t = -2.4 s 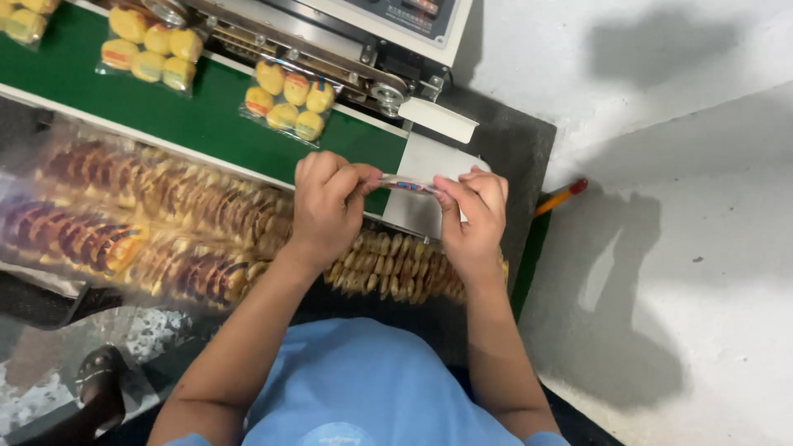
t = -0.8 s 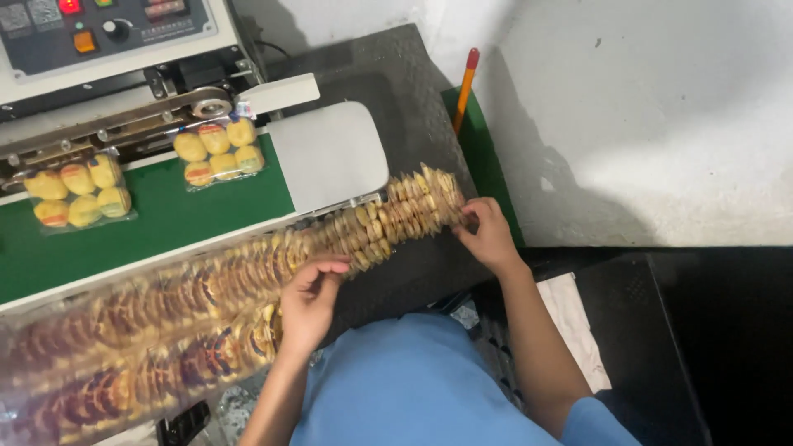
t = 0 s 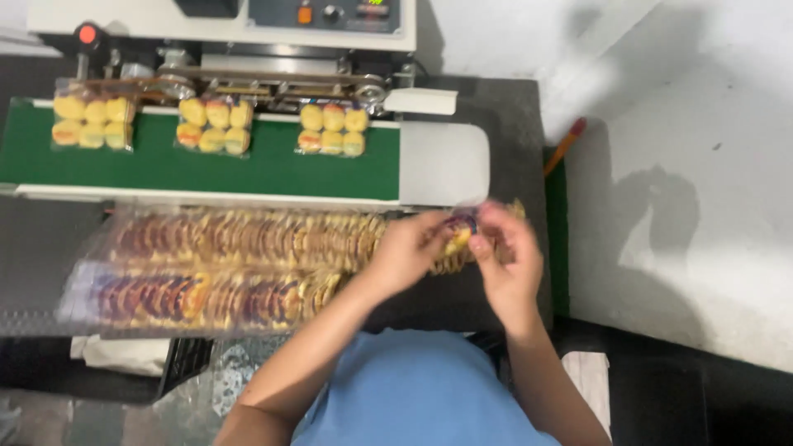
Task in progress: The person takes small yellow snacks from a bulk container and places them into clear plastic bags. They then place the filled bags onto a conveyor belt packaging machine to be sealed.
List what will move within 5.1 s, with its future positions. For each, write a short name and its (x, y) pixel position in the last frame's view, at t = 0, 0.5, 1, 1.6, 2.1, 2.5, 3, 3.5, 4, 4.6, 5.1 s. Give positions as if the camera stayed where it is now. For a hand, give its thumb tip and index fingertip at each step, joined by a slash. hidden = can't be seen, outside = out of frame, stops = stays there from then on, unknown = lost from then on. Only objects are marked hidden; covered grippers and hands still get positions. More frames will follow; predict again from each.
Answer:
clear bag of six yellow snacks: (458, 232) (406, 221) (403, 171) (423, 133) (384, 120) (205, 112) stops
clear bag of six yellow snacks: hidden hidden hidden hidden hidden (515, 238) (526, 239) (455, 251) (428, 232) (407, 183) (428, 171)
left hand: (450, 234)/(454, 222) (381, 190)/(381, 195) (374, 171)/(374, 143) (393, 120)/(377, 122) (330, 158)/(325, 148) (323, 159)/(319, 150) (346, 180)/(349, 183) (466, 233)/(470, 224) (405, 206)/(392, 210) (379, 167)/(379, 140) (388, 118)/(372, 121)
right hand: (470, 232)/(484, 214) (449, 201)/(453, 200) (424, 182)/(433, 151) (462, 106)/(459, 111) (439, 99)/(442, 105) (534, 238)/(537, 232) (554, 255)/(557, 253) (488, 241)/(492, 224) (459, 213)/(460, 209) (433, 172)/(438, 146) (453, 112)/(451, 117)

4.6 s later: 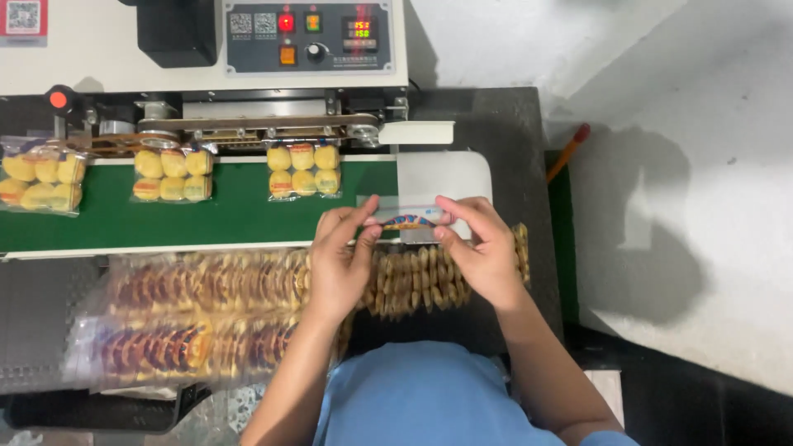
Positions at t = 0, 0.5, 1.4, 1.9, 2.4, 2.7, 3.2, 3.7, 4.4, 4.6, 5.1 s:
clear bag of six yellow snacks: (408, 217) (428, 194) (342, 162) stops
clear bag of six yellow snacks: hidden hidden (527, 256) (555, 269) (448, 304) (408, 284) (376, 213) (413, 164) (274, 170) stops
clear bag of six yellow snacks: hidden hidden hidden hidden hidden hidden hidden hidden hidden (517, 259) (545, 264)
left hand: (377, 227)/(375, 201) (384, 156)/(367, 158) (320, 192)/(315, 193) (391, 280)/(405, 278) (442, 273)/(439, 271) (392, 245)/(364, 257) (363, 225)/(363, 195) (384, 156)/(371, 158) (329, 207)/(335, 202) (319, 211)/(324, 204) (420, 278)/(434, 280)
right hand: (434, 226)/(438, 201) (452, 144)/(449, 150) (543, 236)/(522, 217) (562, 263)/(566, 264) (473, 279)/(471, 266) (461, 241)/(475, 237) (435, 220)/(434, 193) (457, 142)/(458, 147) (504, 161)/(498, 157) (523, 234)/(508, 219) (549, 242)/(548, 239)

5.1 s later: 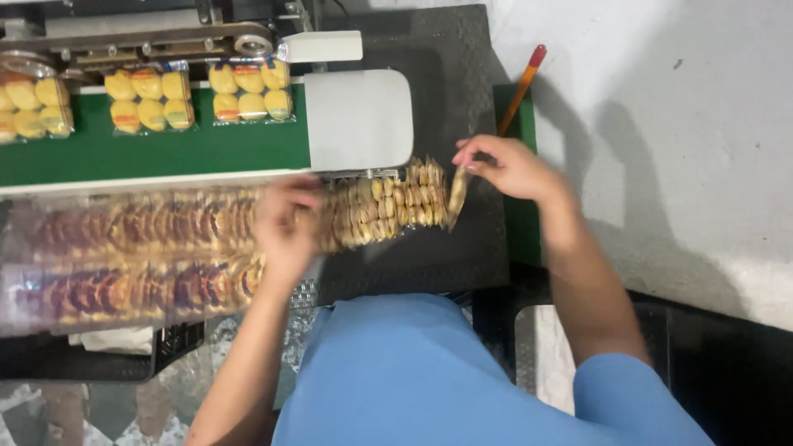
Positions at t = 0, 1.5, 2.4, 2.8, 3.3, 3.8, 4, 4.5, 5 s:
clear bag of six yellow snacks: (457, 192) (261, 79) (212, 96) stops
clear bag of six yellow snacks: hidden hidden hidden (420, 189) (430, 202) (461, 143) (431, 140) (247, 157) (165, 109)
left hand: (308, 207)/(320, 207) (269, 96)/(263, 90) unknown
right hand: (464, 169)/(463, 165) (323, 73)/(333, 75) (436, 108)/(438, 109) (441, 169)/(432, 156) (449, 169)/(446, 164) (512, 123)/(507, 123) (513, 101)/(507, 100) (371, 119)/(379, 114) (310, 116)/(309, 90)

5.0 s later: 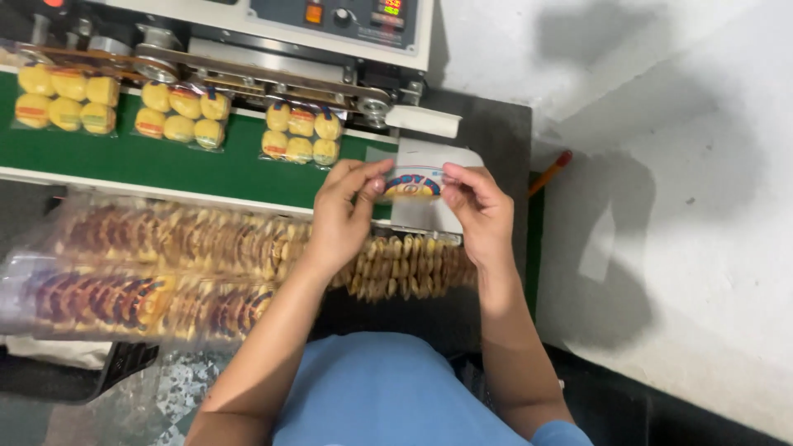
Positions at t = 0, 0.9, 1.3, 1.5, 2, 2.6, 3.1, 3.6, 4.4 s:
clear bag of six yellow snacks: (414, 181) (402, 111) (304, 144) stops
clear bag of six yellow snacks: hidden hidden hidden (484, 254) (510, 251) (490, 270) (415, 233) (427, 179) (303, 132)
left hand: (380, 180)/(391, 164) (355, 143)/(347, 142) (326, 177)/(341, 180) (319, 180)/(339, 181) (330, 207)/(349, 209) (457, 225)/(445, 232) (381, 220)/(390, 198) (400, 151)/(384, 156) (330, 177)/(335, 177)
right hand: (442, 185)/(449, 165) (438, 114)/(439, 118) (498, 160)/(492, 151) (514, 227)/(503, 203) (521, 229)/(522, 229) (525, 233)/(546, 243) (445, 230)/(452, 207) (466, 163)/(468, 165) (509, 178)/(501, 169)

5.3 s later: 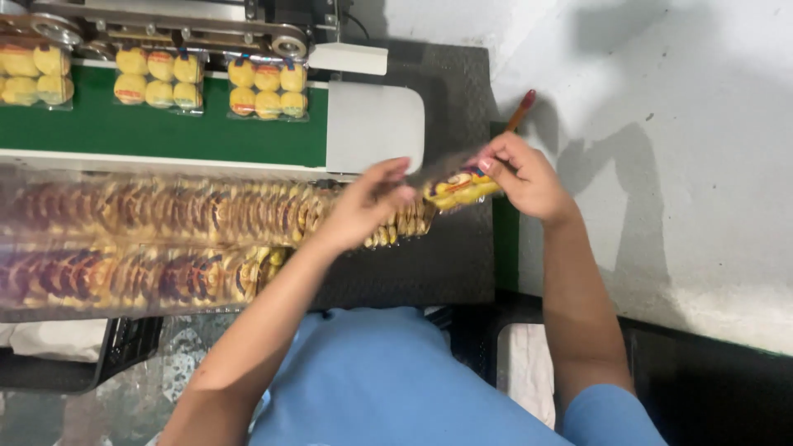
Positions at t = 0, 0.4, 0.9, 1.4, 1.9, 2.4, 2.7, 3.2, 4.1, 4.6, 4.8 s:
clear bag of six yellow snacks: (461, 185) (400, 163) (311, 95) (325, 60) (289, 48) (174, 56) stops
clear bag of six yellow snacks: hidden hidden hidden hidden hidden (417, 184) (429, 201) (457, 206) (158, 123) (259, 21) (291, 8)
left hand: (407, 194)/(406, 166) (370, 126)/(339, 145) (307, 122)/(310, 98) (314, 71)/(297, 72) (240, 103)/(260, 90) (245, 121)/(242, 99) (252, 134)/(253, 128) (441, 180)/(430, 166) (279, 122)/(278, 104) (300, 102)/(299, 96) (314, 74)/(300, 76)
right hand: (483, 163)/(482, 160) (445, 137)/(462, 137) (369, 122)/(371, 98) (383, 65)/(383, 68) (358, 54)/(364, 60) (439, 187)/(426, 167) (439, 195)/(441, 188) (469, 164)/(489, 156) (377, 132)/(370, 121) (361, 105)/(366, 103) (381, 72)/(382, 77)

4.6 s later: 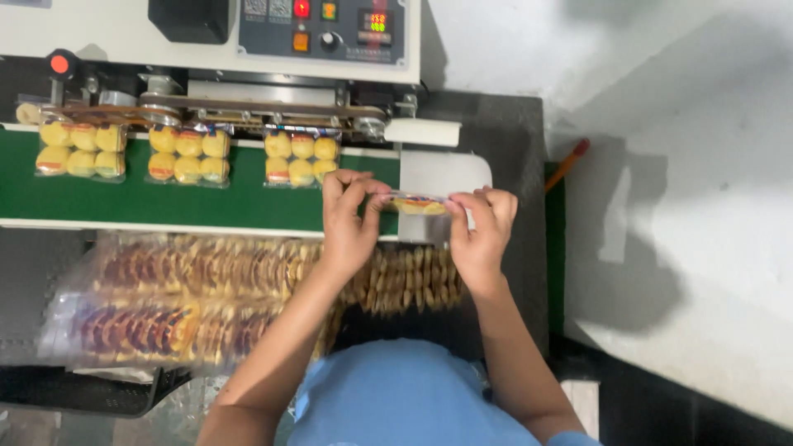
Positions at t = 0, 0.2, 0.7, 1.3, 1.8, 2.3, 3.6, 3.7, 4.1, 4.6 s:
clear bag of six yellow snacks: (419, 203) (423, 174) (385, 155) (279, 158) stops
clear bag of six yellow snacks: hidden hidden hidden (479, 271) (475, 270) (570, 256) (418, 234) (411, 219) (422, 203) (415, 156)
left hand: (388, 193)/(387, 189) (393, 156)/(379, 157) (318, 179)/(340, 165) (313, 207)/(305, 185) (333, 235)/(333, 229) (442, 268)/(448, 260) (363, 225)/(379, 200) (369, 222)/(376, 195) (393, 192)/(388, 191) (377, 145)/(354, 141)
right hand: (448, 199)/(453, 197) (460, 156)/(461, 161) (417, 128)/(425, 136) (484, 256)/(481, 234) (472, 248)/(471, 233) (578, 248)/(578, 249) (470, 209)/(481, 195) (462, 209)/(452, 197) (454, 193)/(454, 191) (451, 125)/(451, 133)

